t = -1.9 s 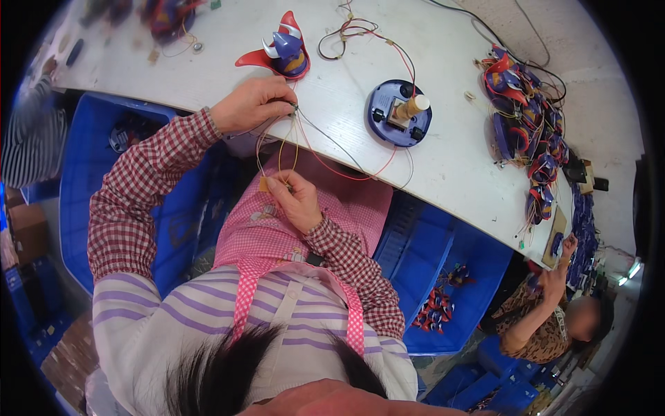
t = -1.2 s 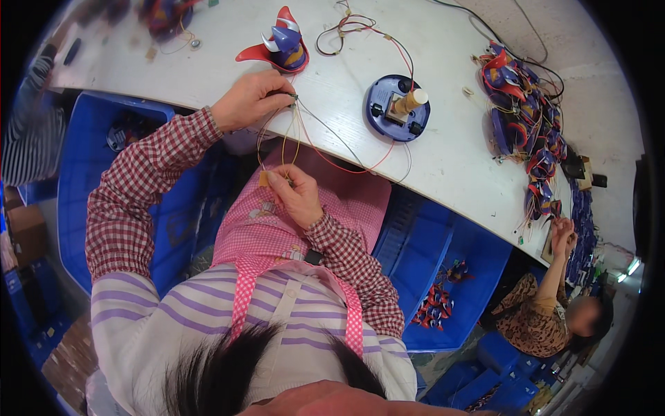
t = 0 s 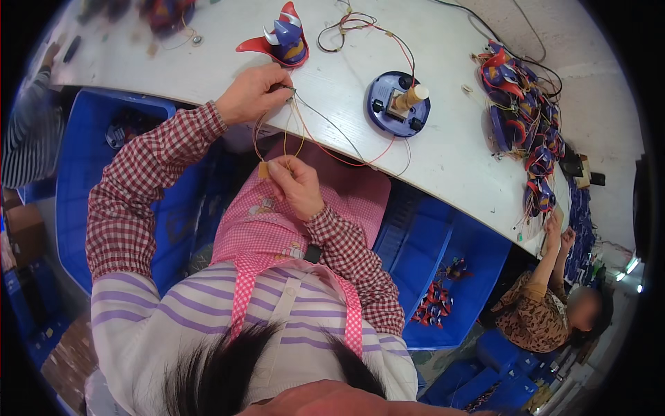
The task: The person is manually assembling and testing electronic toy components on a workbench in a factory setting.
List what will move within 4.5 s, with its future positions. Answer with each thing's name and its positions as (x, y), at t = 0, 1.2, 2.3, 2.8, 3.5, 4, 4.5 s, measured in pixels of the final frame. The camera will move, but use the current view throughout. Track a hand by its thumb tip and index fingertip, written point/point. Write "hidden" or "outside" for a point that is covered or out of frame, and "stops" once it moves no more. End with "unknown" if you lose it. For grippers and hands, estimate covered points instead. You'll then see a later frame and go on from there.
small green circuit board with colored wires: (293, 93) (289, 91) (302, 91) (291, 92) (288, 92) (260, 85) (212, 84)
left hand: (286, 92)/(286, 89) (283, 92)/(285, 92) (293, 98)/(297, 89) (286, 88)/(291, 91) (277, 92)/(288, 89) (251, 86)/(268, 76) (205, 86)/(216, 80)
right hand: (273, 166)/(268, 168) (275, 162)/(270, 166) (276, 170)/(268, 171) (273, 167)/(267, 170) (269, 175)/(264, 177) (285, 174)/(285, 167) (277, 163)/(278, 155)

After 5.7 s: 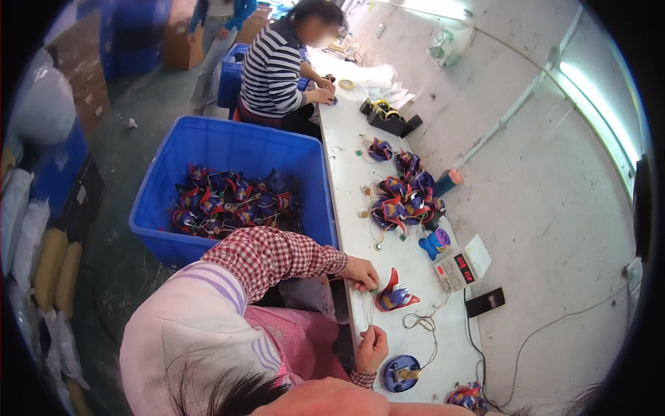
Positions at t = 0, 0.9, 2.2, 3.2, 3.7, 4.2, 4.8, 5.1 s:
right hand: (369, 331)/(367, 329) (376, 333)/(381, 329) (378, 335)/(381, 330) (329, 338)/(330, 331) (335, 336)/(337, 328) (340, 342)/(343, 333) stops

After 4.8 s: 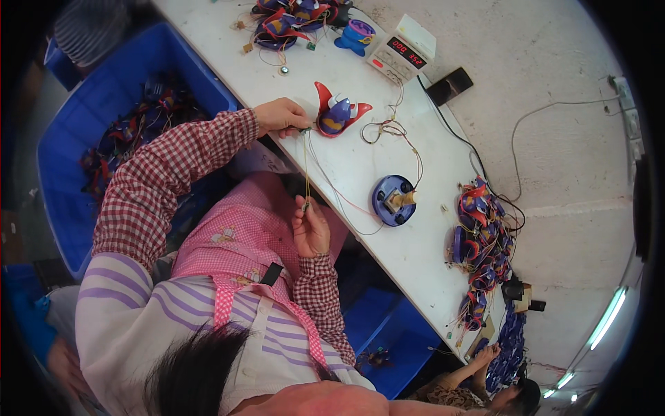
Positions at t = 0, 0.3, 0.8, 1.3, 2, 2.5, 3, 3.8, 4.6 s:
left hand: (308, 125)/(306, 130) (310, 126)/(308, 131) (313, 129)/(311, 134) (310, 125)/(307, 131) (250, 167)/(249, 156) (272, 182)/(274, 184) (279, 187)/(277, 190) (283, 190)/(285, 184) (297, 225)/(294, 220)
right hand: (311, 209)/(308, 197) (311, 210)/(310, 198) (316, 210)/(316, 198) (317, 207)/(318, 195) (314, 209)/(312, 199) (281, 198)/(283, 190) (282, 201)/(285, 193) (297, 205)/(298, 198) (305, 206)/(305, 199)

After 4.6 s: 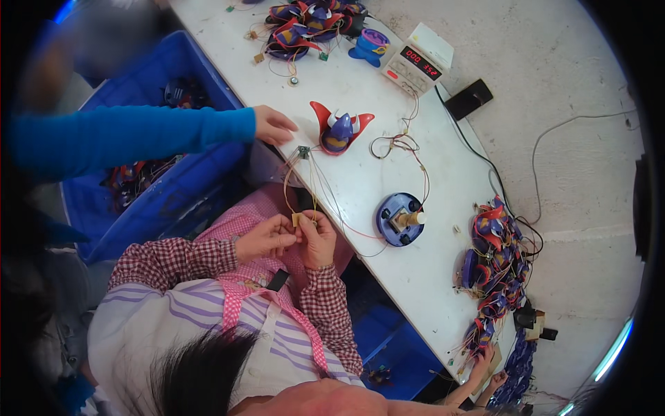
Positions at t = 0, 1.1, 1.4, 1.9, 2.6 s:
left hand: (293, 239)/(292, 233) (304, 156)/(310, 151) (303, 154)/(307, 150) (279, 145)/(282, 144) (235, 176)/(242, 210)

